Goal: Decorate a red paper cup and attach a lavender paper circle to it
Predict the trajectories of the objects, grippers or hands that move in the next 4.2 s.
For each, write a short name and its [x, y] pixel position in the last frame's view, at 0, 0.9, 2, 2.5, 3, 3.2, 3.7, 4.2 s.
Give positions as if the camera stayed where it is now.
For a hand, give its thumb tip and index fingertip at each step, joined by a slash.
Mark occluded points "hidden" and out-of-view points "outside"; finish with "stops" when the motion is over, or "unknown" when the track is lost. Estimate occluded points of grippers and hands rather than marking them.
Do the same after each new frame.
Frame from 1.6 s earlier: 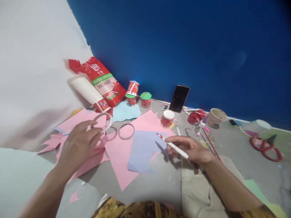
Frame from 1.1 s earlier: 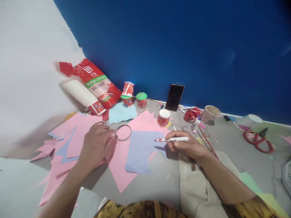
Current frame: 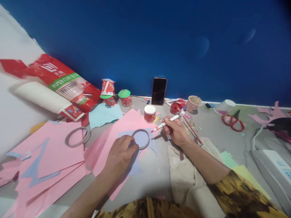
lavender paper sheet: [136, 151] [133, 148] [132, 144] [130, 139] stops
left hand: [132, 146]/[136, 150] [125, 154]/[129, 153] [135, 157]/[140, 148] [135, 159]/[140, 150] [137, 162]/[141, 150] [138, 162]/[141, 150] [138, 160]/[138, 149] [137, 157]/[139, 146]
right hand: [164, 118]/[163, 124] [161, 123]/[160, 130] [162, 128]/[158, 128] [161, 128]/[158, 129] stops

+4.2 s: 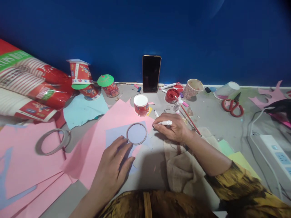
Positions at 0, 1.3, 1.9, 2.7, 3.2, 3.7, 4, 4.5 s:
white marker with red tip: [163, 124] [161, 121] [163, 120] [147, 128] [140, 126] [137, 126] [138, 130] [142, 127]
right hand: [153, 125]/[153, 127] [159, 119]/[158, 122] [161, 120]/[159, 122] [145, 130]/[144, 129] [137, 125]/[140, 128] [134, 126]/[137, 129] [133, 128]/[138, 131] [138, 125]/[142, 130]

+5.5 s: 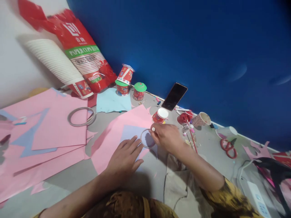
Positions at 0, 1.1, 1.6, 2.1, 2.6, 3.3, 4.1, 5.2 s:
white marker with red tip: [153, 131] [162, 141] [174, 140] [178, 137] [168, 139] [165, 142] stops
smaller gray ring: [148, 138] [148, 138] [149, 138] [145, 134] [121, 115] stops
lavender paper sheet: [134, 133] [134, 133] [134, 133] [134, 133] [134, 133] [132, 144] [143, 138] [156, 147]
black-handled scissors: hidden hidden hidden hidden hidden [179, 144] [192, 142] [173, 150]
left hand: [140, 156]/[143, 146] [139, 157]/[143, 146] [145, 149]/[146, 132] [145, 138]/[143, 120] [132, 126]/[132, 121] [136, 135]/[130, 133] [144, 133]/[139, 118] [159, 143]/[152, 132]
right hand: [151, 131]/[153, 132] [159, 140]/[156, 143] [171, 140]/[168, 142] [176, 136]/[171, 137] [164, 144]/[164, 140] [181, 148]/[184, 151] [185, 146]/[182, 145] [163, 158]/[170, 162]

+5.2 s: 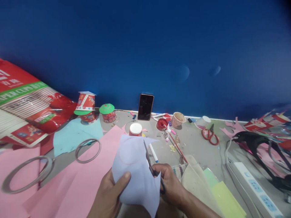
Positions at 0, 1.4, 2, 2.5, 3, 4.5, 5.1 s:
lavender paper sheet: [135, 173] [135, 184] [135, 181] [133, 184] [128, 190] [123, 192] [122, 196]
black-handled scissors: [153, 169] [151, 174] [152, 172] [150, 173] [151, 176] [149, 178] [150, 180]
left hand: [133, 170]/[131, 155] [124, 151]/[122, 163] [124, 154]/[122, 162] [123, 154]/[120, 164] [123, 156]/[119, 166] [121, 155]/[121, 158] [125, 153]/[112, 170]
right hand: [143, 186]/[156, 184] [147, 191]/[157, 191] [147, 186]/[156, 190] [146, 190]/[153, 192] [145, 196]/[152, 194] [146, 202]/[153, 197] [146, 204]/[154, 198]

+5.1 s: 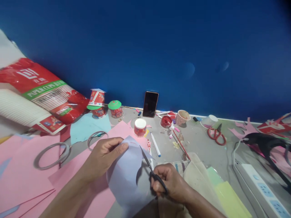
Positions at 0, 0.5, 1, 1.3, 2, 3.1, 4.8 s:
lavender paper sheet: [125, 174] [121, 177] [114, 182] [113, 184] [106, 192] [99, 201] hidden
black-handled scissors: [151, 171] [151, 173] [151, 175] [151, 175] [152, 178] [151, 184] [154, 169]
left hand: [129, 143]/[118, 157] [129, 144]/[117, 159] [130, 147]/[121, 160] [132, 148]/[126, 160] [132, 153]/[130, 162] [131, 161]/[123, 170] unknown
right hand: [147, 190]/[154, 187] [148, 193]/[155, 190] [153, 194]/[155, 193] [154, 195]/[154, 193] [153, 199]/[155, 196] [148, 210]/[156, 199] [142, 184]/[153, 182]

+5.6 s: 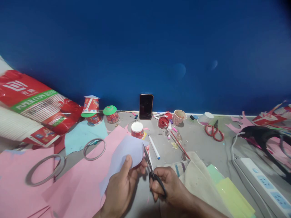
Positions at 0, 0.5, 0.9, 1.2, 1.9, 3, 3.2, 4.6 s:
lavender paper sheet: [124, 156] [124, 155] [123, 154] [123, 154] [123, 154] [121, 152] [120, 152] [118, 154]
black-handled scissors: [151, 171] [151, 170] [152, 171] [151, 172] [152, 172] [151, 174] [151, 175] [152, 179]
left hand: [134, 156]/[143, 166] [135, 154]/[141, 159] [135, 154]/[140, 158] [136, 155]/[139, 157] [135, 155]/[137, 158] [129, 155]/[128, 152] [129, 156]/[128, 151] [124, 157]/[125, 152]
right hand: [145, 186]/[153, 189] [146, 186]/[154, 189] [146, 189]/[153, 189] [146, 188]/[154, 189] [145, 190]/[154, 190] [147, 195]/[154, 192] [147, 195]/[154, 192] [150, 201]/[156, 198]

